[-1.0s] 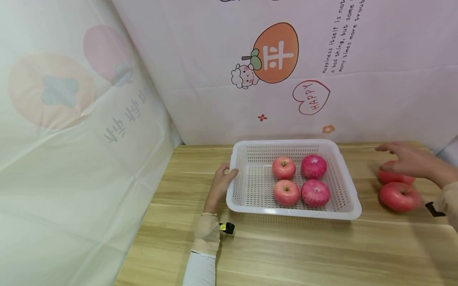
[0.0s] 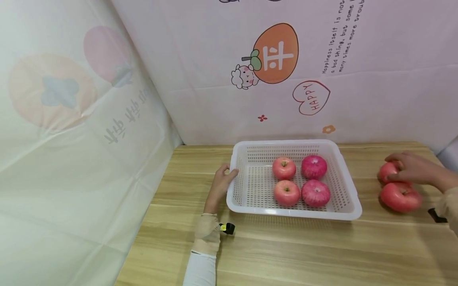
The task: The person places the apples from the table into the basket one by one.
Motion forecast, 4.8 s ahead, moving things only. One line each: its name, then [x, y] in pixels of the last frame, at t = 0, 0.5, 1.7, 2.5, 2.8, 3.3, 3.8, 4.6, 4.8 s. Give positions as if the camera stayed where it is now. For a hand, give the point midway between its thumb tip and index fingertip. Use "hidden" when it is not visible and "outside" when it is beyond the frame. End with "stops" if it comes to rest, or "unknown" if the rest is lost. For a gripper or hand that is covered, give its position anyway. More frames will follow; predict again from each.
red apple: [394, 173] [394, 173] [393, 172] [394, 169] [394, 166] [394, 162] [393, 159] [380, 154] [376, 153]
right hand: [394, 169] [393, 170] [392, 169] [394, 165] [392, 162] [391, 159] [390, 155] [377, 152] [373, 151]

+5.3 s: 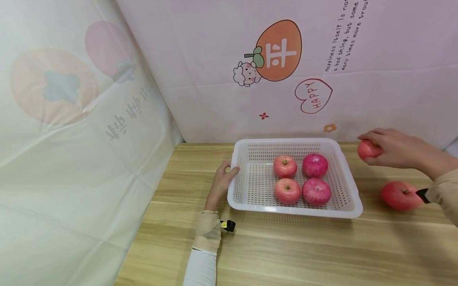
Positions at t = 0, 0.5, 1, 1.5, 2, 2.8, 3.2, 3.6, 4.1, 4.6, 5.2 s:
red apple: [371, 150] [364, 149] [355, 147] [342, 146] [332, 145] [318, 145] [310, 145] [304, 145] [293, 148] [286, 149] [276, 149]
right hand: [367, 150] [360, 149] [351, 148] [339, 146] [330, 146] [316, 146] [308, 145] [301, 146] [291, 149] [284, 149] [275, 149]

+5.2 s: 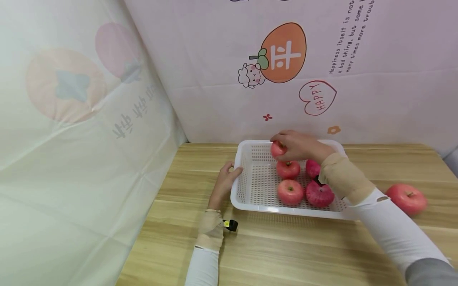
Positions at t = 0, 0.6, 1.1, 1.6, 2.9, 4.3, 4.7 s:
red apple: [280, 150] [270, 152] [263, 155] [260, 158] [257, 165] stops
right hand: [278, 150] [268, 153] [262, 155] [258, 159] [255, 165] stops

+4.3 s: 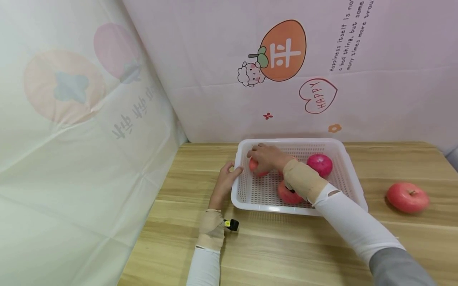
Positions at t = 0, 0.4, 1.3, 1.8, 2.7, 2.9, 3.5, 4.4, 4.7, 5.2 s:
right hand: [255, 164] [256, 163] [263, 162] [271, 160] [291, 158] [295, 157] [310, 157] [338, 159] [349, 159] [365, 162]

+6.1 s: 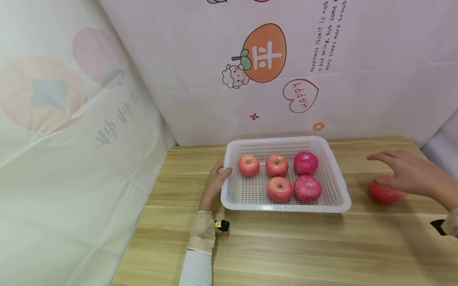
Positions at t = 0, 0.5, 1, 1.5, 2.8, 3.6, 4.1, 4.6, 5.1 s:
red apple: [387, 188] [387, 188] [387, 188] [386, 189] [384, 187] [383, 188] [384, 184] [384, 180] [384, 176]
right hand: [376, 170] [383, 179] [385, 187] [385, 190] [385, 189] [384, 189] [385, 186] [384, 182] [385, 178]

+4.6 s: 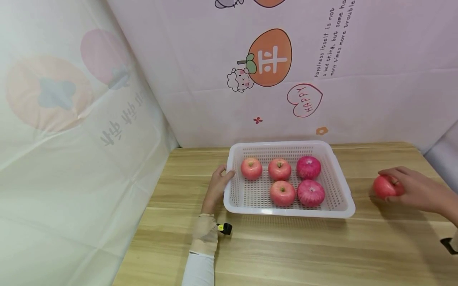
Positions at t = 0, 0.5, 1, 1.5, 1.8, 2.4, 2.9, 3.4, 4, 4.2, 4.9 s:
red apple: [389, 186] [389, 182] [388, 177] [386, 174] [383, 171] [376, 168] [369, 167] [363, 166] [354, 163] [351, 163] [342, 161]
right hand: [388, 188] [388, 184] [388, 179] [385, 175] [383, 174] [375, 171] [368, 170] [361, 168] [352, 165] [348, 165] [341, 163]

